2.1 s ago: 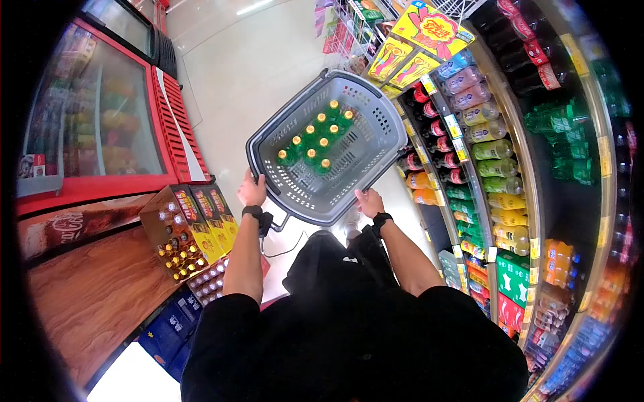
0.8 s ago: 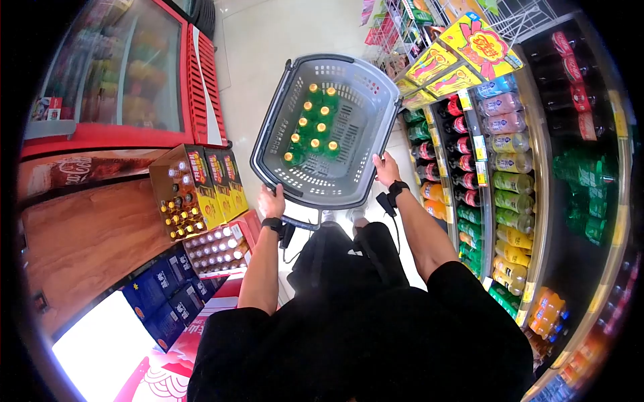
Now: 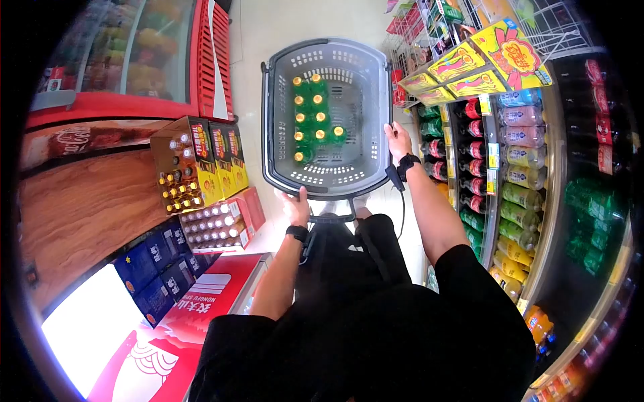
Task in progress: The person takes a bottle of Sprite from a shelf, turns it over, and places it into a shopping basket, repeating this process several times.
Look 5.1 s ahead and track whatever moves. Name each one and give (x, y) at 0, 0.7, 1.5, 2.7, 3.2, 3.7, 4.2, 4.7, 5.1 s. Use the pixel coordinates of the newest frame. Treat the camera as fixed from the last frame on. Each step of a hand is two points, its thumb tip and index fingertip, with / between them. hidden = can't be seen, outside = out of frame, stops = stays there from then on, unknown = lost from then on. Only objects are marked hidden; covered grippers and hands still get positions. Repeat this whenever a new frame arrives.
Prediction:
left hand: (304, 187)/(288, 192) (325, 194)/(320, 194) (388, 254)/(388, 253) (559, 295)/(567, 284) (585, 266)/(585, 255) (579, 253)/(577, 247) (579, 255)/(577, 249) (579, 272)/(583, 269) (579, 280)/(586, 269)
right hand: (386, 124)/(391, 126) (388, 119)/(396, 116) (450, 273)/(448, 265) (549, 309)/(559, 306) (575, 288)/(579, 288) (571, 254)/(575, 252) (568, 251)/(573, 250) (574, 278)/(578, 275) (582, 290)/(582, 282)

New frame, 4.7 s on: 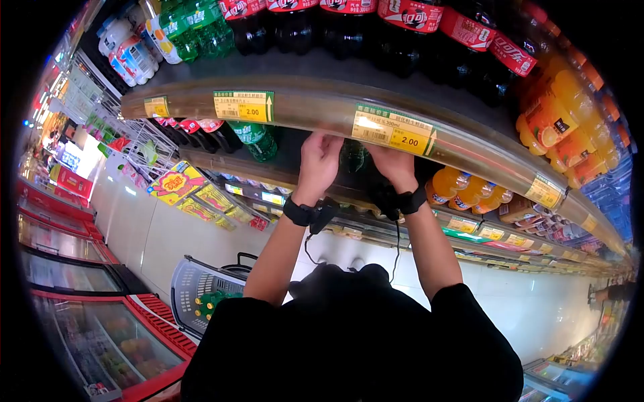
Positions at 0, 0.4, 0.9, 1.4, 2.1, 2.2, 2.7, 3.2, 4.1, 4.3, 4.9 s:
green Sprite bottle with yellow cap: (354, 151) (346, 165) (289, 173) (191, 249) (153, 326) (153, 326) (153, 309) (162, 300) (188, 297) (192, 295) (211, 292)
left hand: (340, 136)/(341, 126) (334, 147)/(328, 128) (284, 190)/(270, 172) (201, 274)/(183, 256) (170, 339)/(155, 331) (170, 339)/(156, 331) (165, 319)/(155, 317) (161, 310)/(161, 306) (187, 307)/(189, 303) (187, 305)/(193, 299) (194, 298)/(210, 299)
right hand: (356, 139)/(368, 122) (338, 145)/(353, 129) (286, 182)/(295, 165) (206, 259)/(203, 232) (165, 333)/(154, 316) (165, 334)/(154, 318) (159, 312)/(152, 302) (164, 299)/(159, 291) (183, 294)/(187, 289) (187, 292)/(192, 289) (202, 283)/(214, 286)

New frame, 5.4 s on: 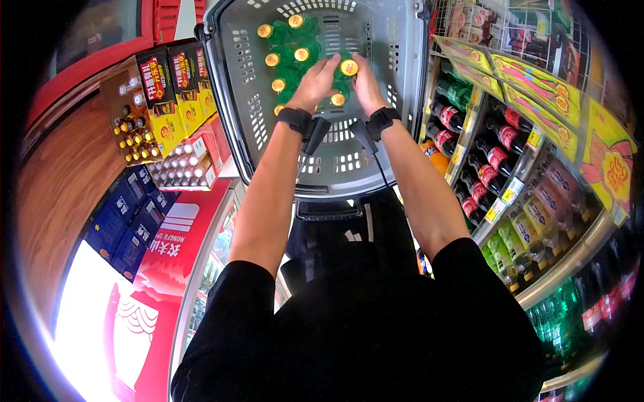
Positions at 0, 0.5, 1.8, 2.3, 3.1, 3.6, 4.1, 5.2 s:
gray plastic shopping basket: (317, 90) (317, 90) (317, 90) (317, 90) (319, 94) (313, 106) (257, 293) (324, 72)
left hand: (336, 52)/(331, 59) (341, 57)/(338, 68) (352, 64)/(335, 78) (277, 133)/(269, 122) (252, 144)/(235, 141) (231, 176)/(232, 170) (96, 219)/(89, 164) (257, 143)/(238, 152)
right hand: (357, 57)/(348, 57) (353, 62)/(345, 57) (346, 62)/(352, 62) (362, 93)/(369, 75) (404, 141)/(429, 117) (417, 167)/(424, 153) (566, 228)/(560, 146) unknown

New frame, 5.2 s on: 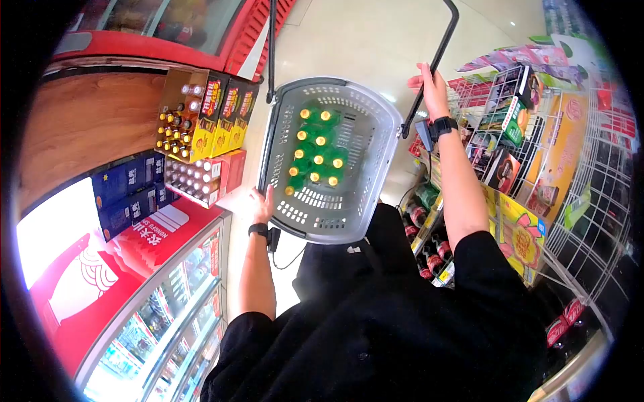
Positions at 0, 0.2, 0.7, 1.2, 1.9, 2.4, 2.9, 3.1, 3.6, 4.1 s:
gray plastic shopping basket: (330, 159) (329, 161) (316, 174) (323, 185) (393, 367) stops
left hand: (270, 186)/(253, 187) (272, 187)/(253, 186) (270, 194)/(260, 182) (270, 201)/(255, 185) (371, 330)/(374, 319) (400, 386)/(401, 379) (431, 400)/(439, 397) (445, 401)/(455, 395) (467, 378)/(472, 368) (462, 381)/(467, 371)
right hand: (424, 64)/(416, 67) (419, 84)/(429, 79) (377, 227)/(382, 218) (359, 304)/(358, 292) (377, 381)/(379, 370) (387, 395)/(392, 390) outside outside (459, 374)/(464, 372) (460, 379)/(466, 378)

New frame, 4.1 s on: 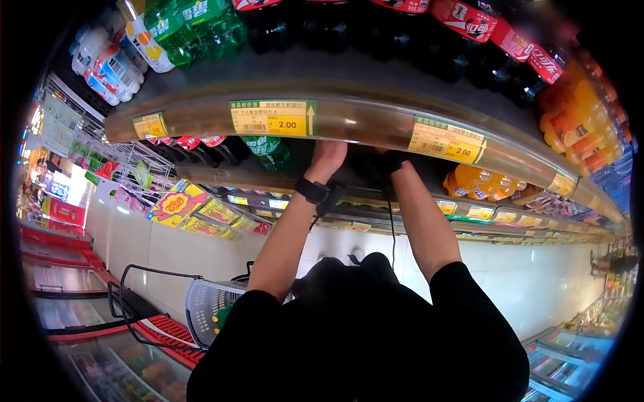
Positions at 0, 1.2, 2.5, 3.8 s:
green Sprite bottle with yellow cap: hidden hidden (313, 208) (193, 318)
left hand: (341, 125)/(337, 123) (333, 117)/(335, 113) (314, 239)/(296, 215) (208, 336)/(195, 328)
right hand: (360, 119)/(358, 110) (357, 125)/(358, 114) (324, 228)/(333, 207) (212, 332)/(200, 311)

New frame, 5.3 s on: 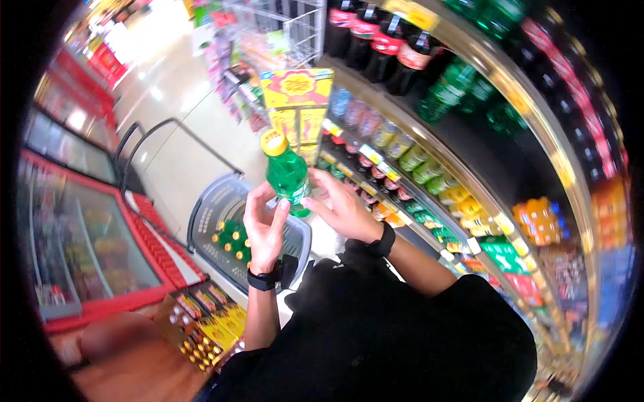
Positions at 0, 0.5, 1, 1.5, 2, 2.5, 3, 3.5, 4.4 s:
green Sprite bottle with yellow cap: (288, 175) (409, 180) (482, 207) (498, 215) (492, 213) (495, 214) (502, 221) (508, 240) (442, 210)
left hand: (288, 203)/(274, 183) (391, 205)/(388, 179) (468, 224)/(469, 200) (483, 230)/(486, 208) (479, 227)/(480, 203) (481, 229)/(481, 205) (488, 241)/(493, 215) (495, 259)/(500, 236) (438, 238)/(425, 211)
right hand: (305, 202)/(308, 170) (410, 214)/(423, 188) (477, 235)/(487, 215) (488, 240)/(500, 223) (482, 236)/(493, 222) (484, 237)/(495, 224) (490, 246)/(504, 231) (498, 263)/(512, 248) (440, 235)/(448, 207)

